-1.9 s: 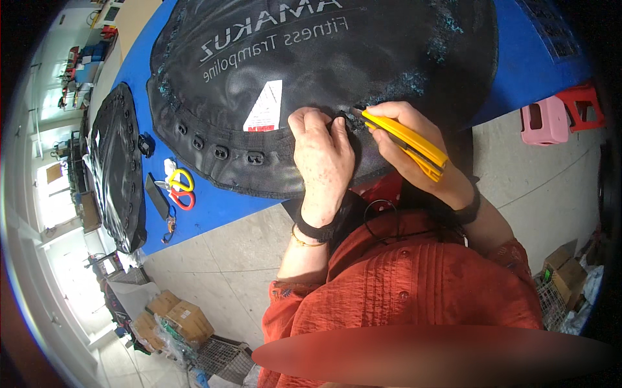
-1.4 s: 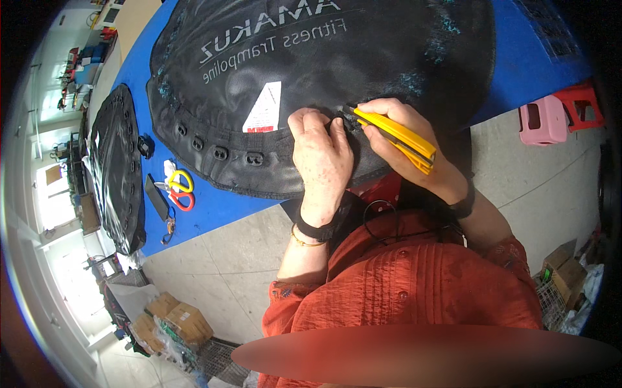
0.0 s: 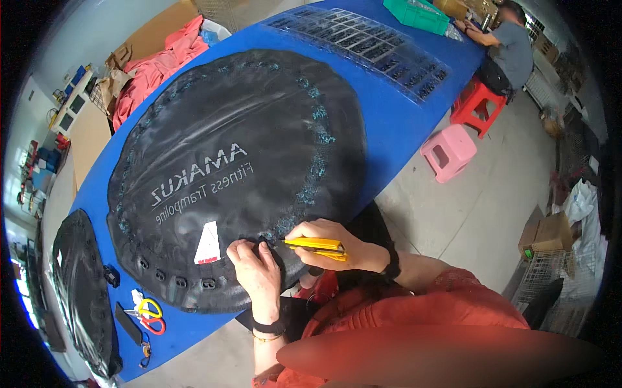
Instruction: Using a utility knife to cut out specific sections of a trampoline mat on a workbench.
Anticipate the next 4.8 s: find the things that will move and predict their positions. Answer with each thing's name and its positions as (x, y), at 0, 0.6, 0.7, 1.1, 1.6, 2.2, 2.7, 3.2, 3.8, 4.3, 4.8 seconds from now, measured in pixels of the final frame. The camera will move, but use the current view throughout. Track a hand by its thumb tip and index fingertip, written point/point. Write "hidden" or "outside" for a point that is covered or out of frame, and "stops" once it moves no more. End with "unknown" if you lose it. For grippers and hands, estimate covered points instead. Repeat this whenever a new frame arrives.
yellow utility knife: (315, 245) (322, 227) (322, 229) (324, 232) (322, 229) stops
left hand: (260, 245)/(251, 245) (269, 255)/(258, 248) (270, 256)/(259, 248) (270, 255)/(261, 249) (269, 251)/(261, 247) (270, 247)/(260, 246) stops
right hand: (298, 253)/(292, 240) (302, 232)/(301, 217) (303, 233)/(302, 217) (304, 234)/(302, 219) (302, 231)/(301, 217) stops

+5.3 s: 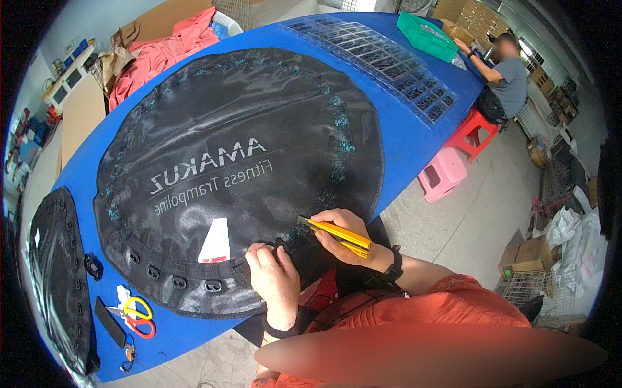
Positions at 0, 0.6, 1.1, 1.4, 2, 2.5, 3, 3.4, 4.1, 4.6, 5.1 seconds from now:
yellow utility knife: (339, 233) (337, 233) (332, 233) (333, 235) (338, 228) (322, 240) (323, 240) (333, 242) (335, 240) (320, 236) (321, 236)
right hand: (317, 234)/(318, 220) (316, 234)/(316, 220) (314, 235)/(312, 220) (313, 235)/(311, 221) (317, 229)/(312, 216) (304, 245)/(299, 230) (306, 244)/(300, 232) (316, 247)/(311, 236) (317, 246)/(311, 235) (300, 238)/(298, 228) (302, 240)/(300, 231)

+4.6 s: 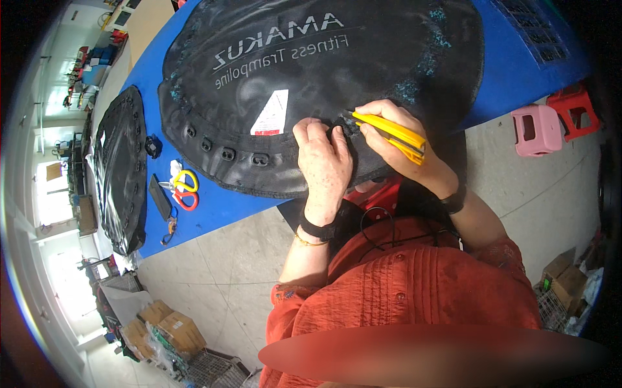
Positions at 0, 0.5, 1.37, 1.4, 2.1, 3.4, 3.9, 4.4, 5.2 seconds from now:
yellow utility knife: (389, 130) (390, 131) (403, 135) (404, 135) (410, 122) (418, 96) (411, 99) (410, 107) (409, 118)
left hand: (337, 129)/(324, 125) (337, 128)/(324, 125) (336, 128)/(323, 125) (336, 128)/(323, 125) (333, 129)/(319, 127) (317, 143)/(307, 122) (319, 142)/(307, 122) (318, 150)/(306, 128) (318, 160)/(305, 138)
right hand: (366, 127)/(365, 114) (367, 129)/(366, 118) (381, 136)/(377, 125) (382, 136)/(377, 125) (383, 120)/(376, 108) (402, 90)/(387, 82) (392, 94)/(382, 87) (390, 106)/(377, 97) (387, 117)/(376, 112)

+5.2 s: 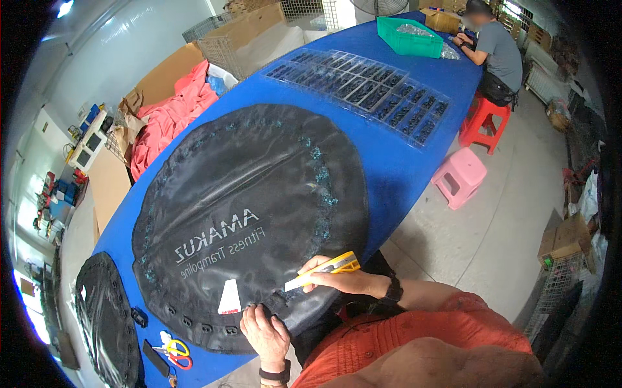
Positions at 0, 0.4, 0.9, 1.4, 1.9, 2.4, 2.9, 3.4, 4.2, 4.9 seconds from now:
yellow utility knife: (326, 270) (330, 262) (332, 256) (331, 254) (332, 254) (341, 247) (341, 247) (335, 254) stops
left hand: (274, 319)/(259, 306) (279, 314)/(263, 301) (282, 310)/(264, 297) (282, 307)/(265, 295) (284, 307)/(266, 295) (294, 314)/(274, 296) (296, 319)/(276, 299) (290, 317)/(272, 299) (276, 317)/(262, 302) (279, 318)/(265, 302)
right hand: (309, 278)/(301, 274) (315, 269)/(307, 264) (319, 259)/(312, 254) (317, 259)/(309, 253) (320, 257)/(311, 253) (334, 249)/(322, 246) (334, 247)/(323, 246) (325, 257)/(315, 251) (314, 265)/(305, 262) (318, 262)/(308, 260)

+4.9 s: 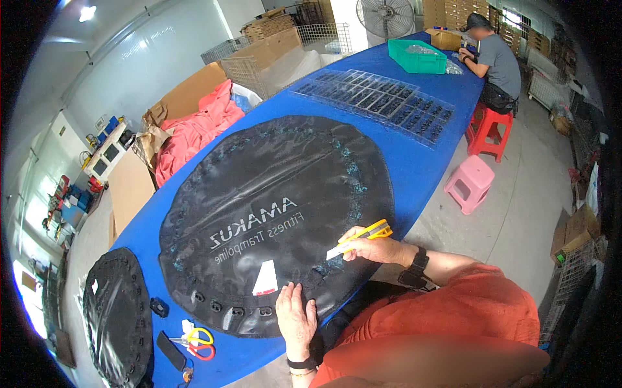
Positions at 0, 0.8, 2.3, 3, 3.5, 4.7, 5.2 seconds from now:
yellow utility knife: (362, 237) (359, 238) (360, 233) (369, 229) (370, 231) (378, 238) (377, 235)
left hand: (311, 303)/(298, 286) (307, 300)/(296, 285) (308, 299)/(295, 283) (320, 308)/(306, 288) (322, 311)/(308, 290) unknown
right hand: (349, 243)/(340, 242) (346, 241)/(337, 241) (345, 237)/(337, 236) (362, 230)/(352, 229) (363, 231)/(353, 231) (365, 249)/(355, 245) (366, 245)/(357, 241)

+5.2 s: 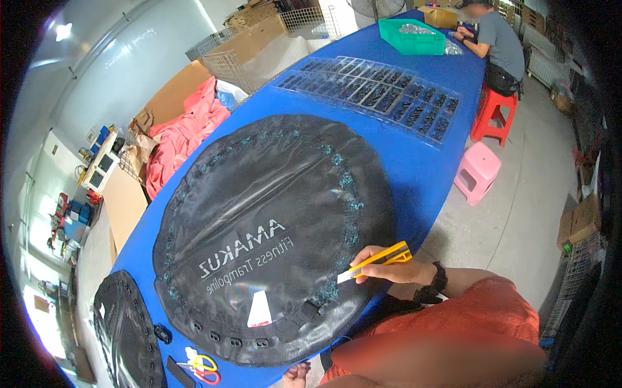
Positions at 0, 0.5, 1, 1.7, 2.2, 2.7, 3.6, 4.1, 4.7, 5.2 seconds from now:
yellow utility knife: (376, 260) (376, 253) (379, 248) (381, 249) (383, 248) (382, 247) (377, 246) (380, 250) (372, 268) (376, 260)
right hand: (363, 272)/(353, 266) (361, 263)/(355, 255) (365, 254)/(359, 250) (368, 254)/(360, 250) (372, 255)/(364, 250) (372, 253)/(363, 248) (365, 251)/(358, 248) (367, 254)/(360, 250) (361, 273)/(352, 268) (364, 266)/(354, 260)

